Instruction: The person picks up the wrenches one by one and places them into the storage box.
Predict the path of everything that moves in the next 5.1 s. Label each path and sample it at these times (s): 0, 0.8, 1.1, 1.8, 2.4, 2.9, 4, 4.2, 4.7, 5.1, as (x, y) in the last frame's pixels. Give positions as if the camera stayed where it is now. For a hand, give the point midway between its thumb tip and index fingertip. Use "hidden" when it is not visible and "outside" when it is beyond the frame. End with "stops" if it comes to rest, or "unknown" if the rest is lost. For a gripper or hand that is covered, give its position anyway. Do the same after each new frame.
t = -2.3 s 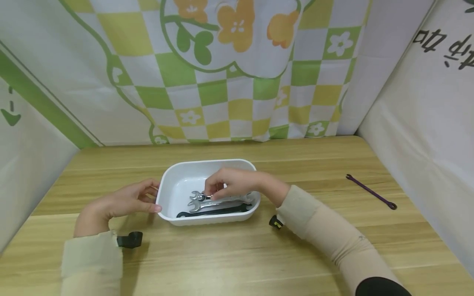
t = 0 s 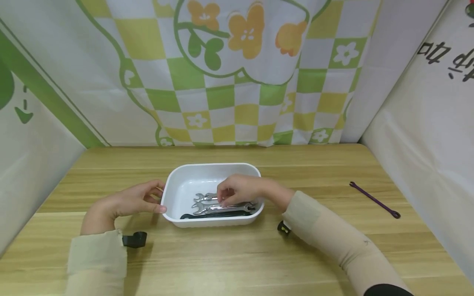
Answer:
right hand: (217, 203) (242, 190) (255, 186) (294, 175) (326, 167) (349, 169) (350, 180) (349, 182) (343, 188) (339, 194)

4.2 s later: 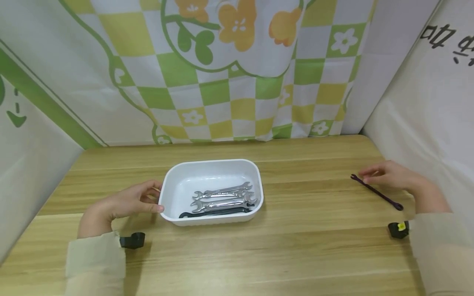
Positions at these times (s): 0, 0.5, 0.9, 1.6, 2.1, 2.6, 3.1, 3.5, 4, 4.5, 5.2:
dark purple wrench: (377, 192) (371, 192) (367, 193) (364, 194) (364, 195) (360, 196) (349, 193) (336, 185) (310, 176) (275, 170) (234, 168)
right hand: (350, 176) (344, 182) (340, 188) (339, 193) (340, 194) (335, 196) (323, 190) (309, 181) (284, 172) (255, 169) (216, 168)

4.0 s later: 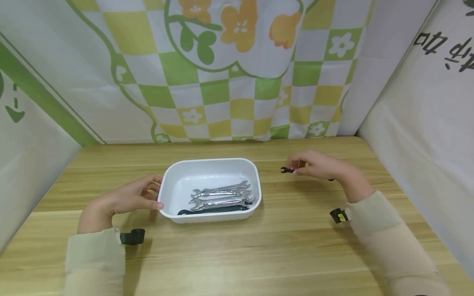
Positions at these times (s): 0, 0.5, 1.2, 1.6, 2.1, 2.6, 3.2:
dark purple wrench: (307, 174) (275, 168) (235, 166) (223, 173) (222, 178) (224, 180) (225, 185)
right hand: (282, 171) (254, 168) (215, 167) (204, 174) (202, 180) (203, 180) (207, 185)

